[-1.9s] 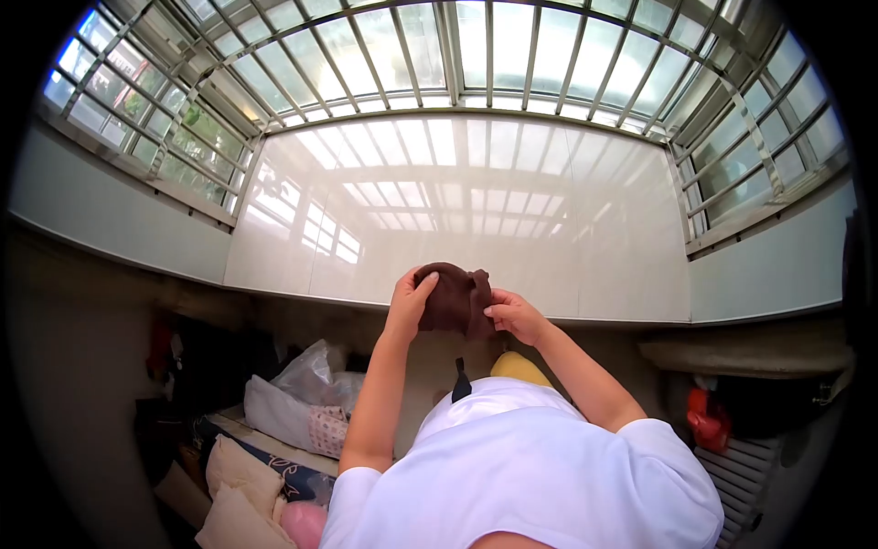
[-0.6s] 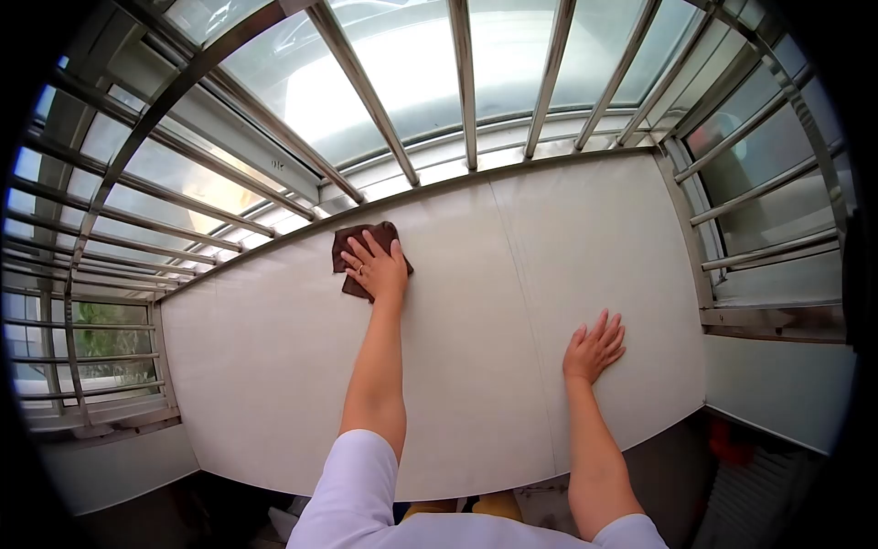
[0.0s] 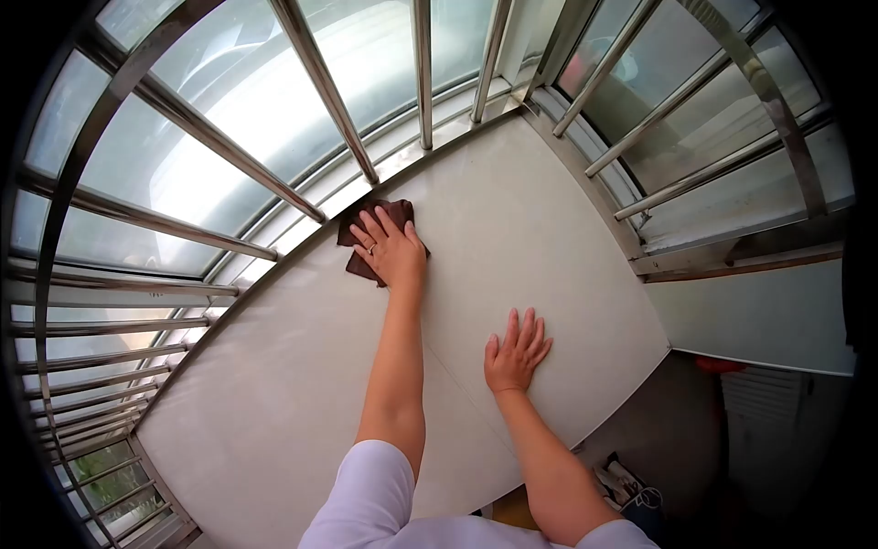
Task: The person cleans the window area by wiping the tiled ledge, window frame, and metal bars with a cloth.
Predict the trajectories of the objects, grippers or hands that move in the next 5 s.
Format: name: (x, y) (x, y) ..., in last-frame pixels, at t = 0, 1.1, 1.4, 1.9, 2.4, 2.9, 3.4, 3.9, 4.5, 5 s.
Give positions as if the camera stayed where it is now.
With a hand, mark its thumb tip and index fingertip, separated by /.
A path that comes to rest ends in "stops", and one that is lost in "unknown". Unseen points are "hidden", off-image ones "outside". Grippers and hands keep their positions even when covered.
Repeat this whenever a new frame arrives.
dark brown cleaning cloth: (380, 239) (514, 137) (564, 197) (637, 323) (585, 311) (592, 315) (634, 294) (583, 268) (491, 405) (431, 319)
left hand: (409, 225)/(380, 209) (535, 143)/(530, 121) (585, 208)/(577, 179) (643, 345)/(656, 322) (594, 331)/(605, 304) (597, 324)/(608, 304) (639, 311)/(646, 286) (586, 282)/(589, 253) (484, 420)/(504, 398) (431, 334)/(442, 303)
right hand: (494, 339)/(516, 312) (583, 323)/(594, 299) (585, 327)/(592, 315) (526, 486)/(535, 488) (605, 441)/(606, 445) (627, 357)/(635, 343) (626, 357)/(636, 344) (628, 355)/(637, 342) (629, 384)/(631, 378) (542, 238)/(560, 217)

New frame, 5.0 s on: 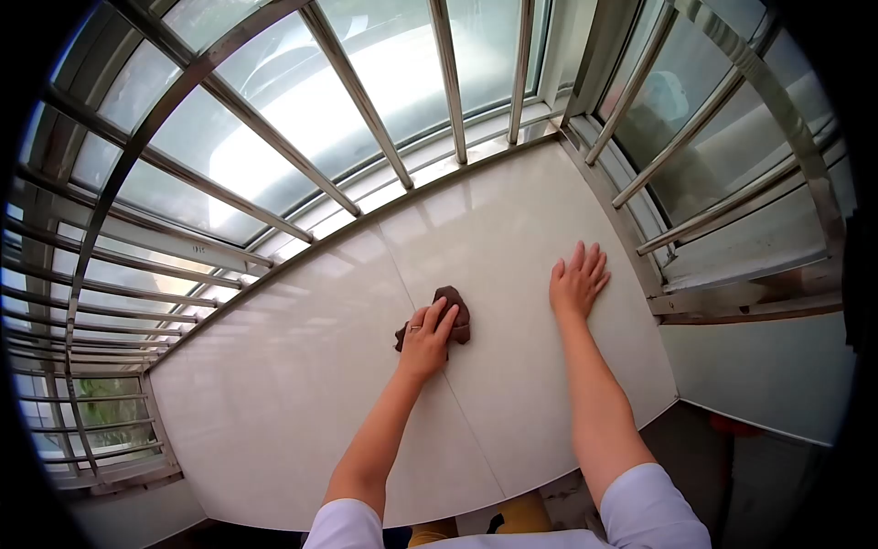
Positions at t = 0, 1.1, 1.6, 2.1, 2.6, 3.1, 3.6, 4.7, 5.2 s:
dark brown cleaning cloth: (439, 320) (465, 180) (492, 147) (526, 143) (538, 135) (477, 189) (376, 196) (335, 256) (280, 291)
left hand: (437, 334)/(451, 307) (452, 193)/(450, 165) (515, 152)/(495, 126) (526, 157)/(525, 127) (548, 149)/(544, 126) (478, 201)/(482, 179) (386, 204)/(378, 181) (339, 268)/(334, 248) (297, 305)/(284, 284)

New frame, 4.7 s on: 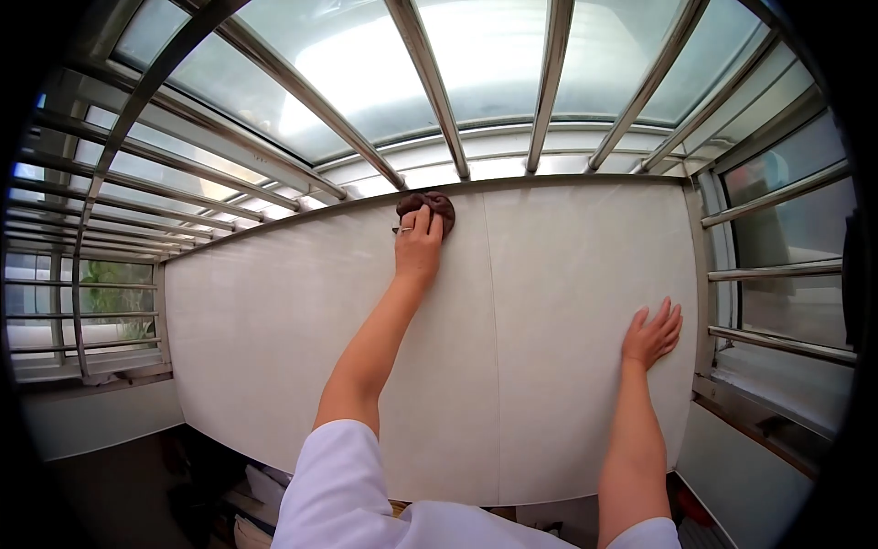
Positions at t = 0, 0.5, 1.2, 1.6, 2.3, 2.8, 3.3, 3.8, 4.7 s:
dark brown cleaning cloth: (427, 214) (347, 230) (347, 214) (347, 211) (305, 211) (270, 212) (238, 226) (232, 250) (223, 294)
left hand: (426, 229)/(428, 204) (362, 250)/(354, 223) (358, 231)/(346, 204) (355, 222)/(356, 200) (309, 230)/(306, 209) (286, 214)/(275, 197) (244, 229)/(232, 218) (235, 255)/(225, 250) (235, 305)/(227, 294)
right hand: (647, 310)/(671, 298) (646, 305)/(668, 297) (453, 247)/(478, 225) (451, 248)/(477, 226) (452, 247)/(477, 225) (452, 245)/(475, 223) (453, 246)/(476, 224) (454, 247)/(477, 225) (463, 241)/(485, 221)

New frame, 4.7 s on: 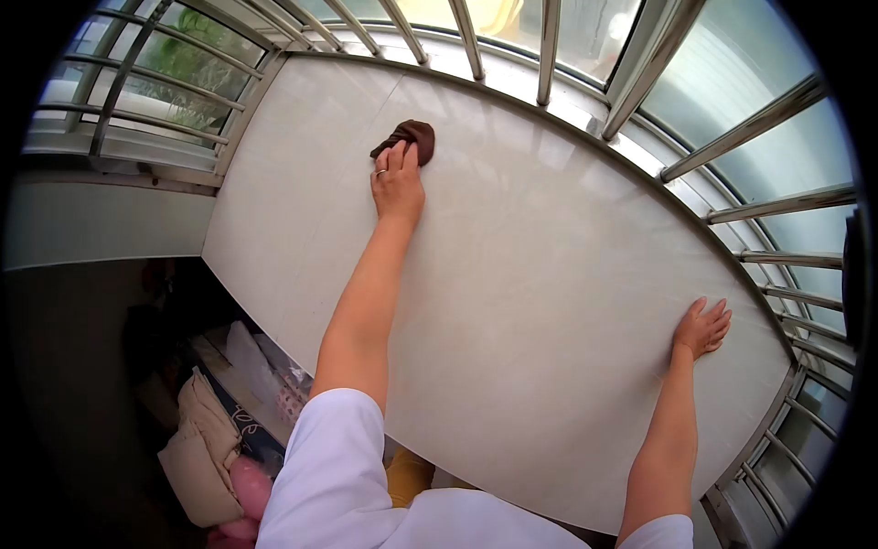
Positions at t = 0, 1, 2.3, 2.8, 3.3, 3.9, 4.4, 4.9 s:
dark brown cleaning cloth: (406, 144) (281, 278) (369, 83) (399, 49) (446, 67) (419, 90) (336, 53) (354, 52)
left hand: (416, 170)/(413, 148) (304, 287)/(288, 276) (369, 101)/(366, 77) (402, 67)/(410, 46) (452, 78)/(454, 56) (422, 110)/(427, 90) (337, 56)/(331, 49) (352, 72)/(353, 50)
right hand: (701, 300)/(723, 300) (716, 289)/(736, 291) (459, 152)/(490, 137) (457, 153)/(488, 135) unknown

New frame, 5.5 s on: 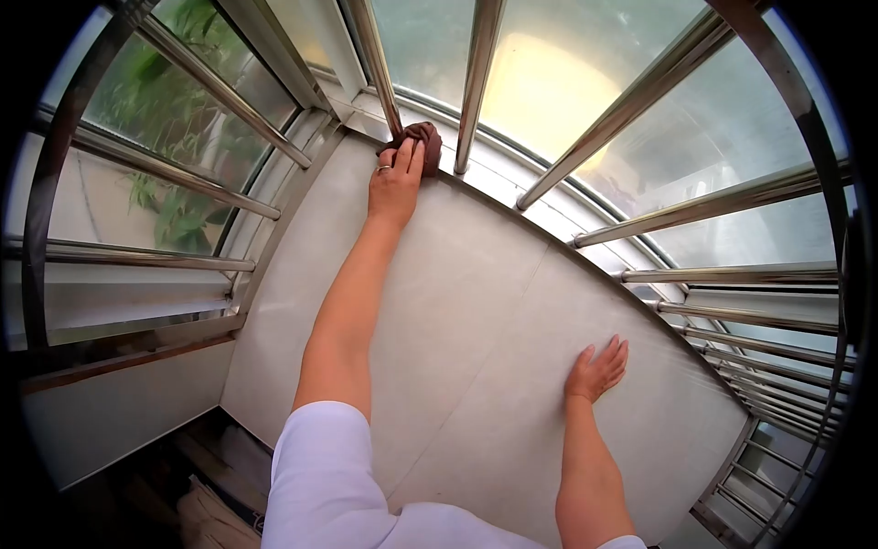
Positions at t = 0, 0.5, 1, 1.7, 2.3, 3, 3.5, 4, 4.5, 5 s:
dark brown cleaning cloth: (414, 148) (366, 120) (319, 136) (307, 187) (297, 191) (336, 158) (261, 230) (269, 287) (239, 292) (233, 339)
left hand: (408, 174)/(419, 145) (367, 145)/(372, 118) (331, 152)/(328, 134) (316, 209)/(314, 201) (293, 204)/(293, 191) (339, 179)/(336, 169) (272, 238)/(257, 225) (273, 303)/(268, 292) (247, 306)/(240, 291) (241, 362)/(233, 344)

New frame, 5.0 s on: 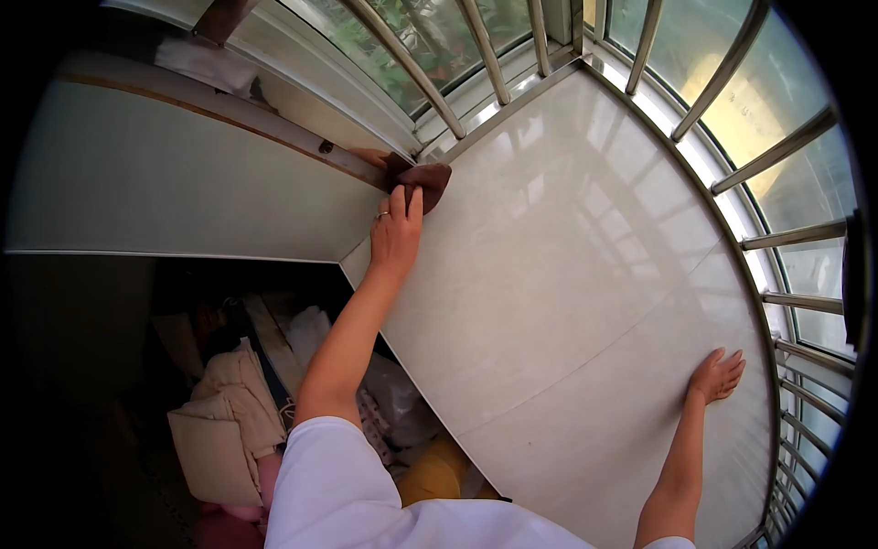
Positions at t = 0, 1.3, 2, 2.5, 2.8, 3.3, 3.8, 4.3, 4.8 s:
dark brown cleaning cloth: (418, 187) (561, 136) (573, 94) (712, 247) (730, 289) (702, 264) (706, 270) (789, 342) (795, 362)
left hand: (412, 215)/(418, 191) (563, 169)/(567, 145) (592, 116)/(587, 91) (714, 291)/(728, 266) (717, 302)/(730, 297) (713, 297)/(726, 267) (712, 295)/(726, 268) (777, 346)/(798, 337) (803, 360)/(797, 355)

